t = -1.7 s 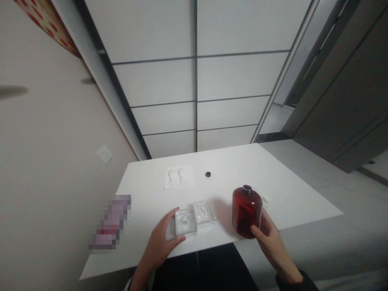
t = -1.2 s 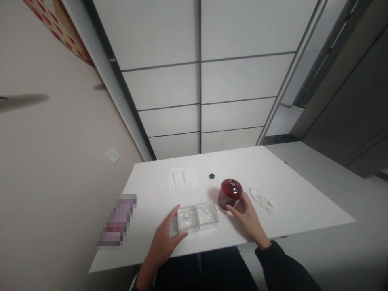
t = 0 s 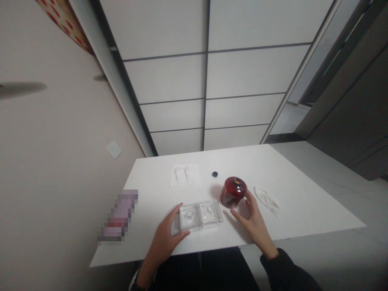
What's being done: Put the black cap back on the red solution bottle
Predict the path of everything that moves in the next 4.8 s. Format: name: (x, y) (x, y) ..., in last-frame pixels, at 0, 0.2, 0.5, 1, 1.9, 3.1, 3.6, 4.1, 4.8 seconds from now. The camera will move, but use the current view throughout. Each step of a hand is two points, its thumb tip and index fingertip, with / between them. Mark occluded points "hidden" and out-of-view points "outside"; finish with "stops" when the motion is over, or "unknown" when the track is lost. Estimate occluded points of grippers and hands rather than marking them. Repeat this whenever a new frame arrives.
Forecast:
red solution bottle: (233, 192) (234, 193) (234, 193) (234, 193) (234, 193) (227, 190) (222, 189) (222, 189) (219, 186)
black bottle cap: (215, 174) (215, 174) (215, 174) (215, 174) (215, 174) (215, 174) (215, 174) (225, 164) (224, 175)
clear two-compartment case: (201, 215) (201, 215) (201, 215) (197, 209) (191, 199) stops
left hand: (184, 230)/(180, 205) (184, 230)/(181, 205) (184, 230)/(181, 205) (182, 222)/(179, 202) (180, 211)/(178, 200) stops
right hand: (232, 208)/(242, 189) (245, 223)/(248, 216) (223, 243)/(216, 228) (214, 237)/(209, 221) (208, 228)/(203, 210) (229, 189)/(230, 177) (225, 172)/(222, 168) (224, 166)/(223, 162) (224, 176)/(223, 174)

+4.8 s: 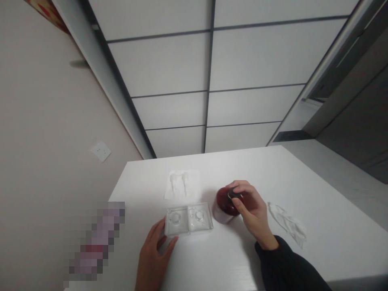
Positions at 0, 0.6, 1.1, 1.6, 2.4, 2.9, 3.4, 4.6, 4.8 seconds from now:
black bottle cap: (234, 194) (233, 200) (234, 202) (235, 200) (236, 200) (236, 202) stops
small white plastic applicator: (173, 183) (173, 183) (173, 183) (173, 183) (173, 183) (173, 183) (173, 183) (168, 207) (177, 220)
left hand: (173, 234)/(169, 219) (172, 236)/(169, 220) (173, 235)/(168, 220) (172, 235)/(169, 220) (172, 235)/(168, 220) (172, 235)/(168, 220) (146, 229)/(143, 209) (169, 210)/(170, 200) (177, 220)/(180, 214)
right hand: (233, 196)/(232, 193) (229, 202)/(224, 195) (237, 202)/(226, 202) (233, 201)/(226, 196) (235, 195)/(225, 204) (223, 206)/(228, 199) (232, 203)/(224, 202) stops

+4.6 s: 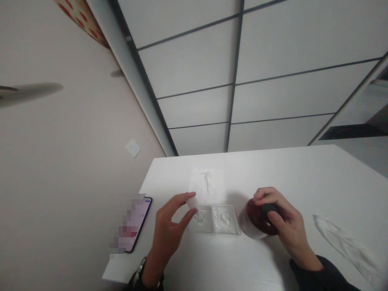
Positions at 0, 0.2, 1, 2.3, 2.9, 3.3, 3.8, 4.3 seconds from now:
small white plastic applicator: (193, 204) (201, 218) stops
left hand: (194, 208)/(195, 198) (201, 218)/(204, 212) (210, 230)/(198, 204) (209, 229)/(196, 210) (209, 227)/(195, 213) (209, 228)/(201, 213) stops

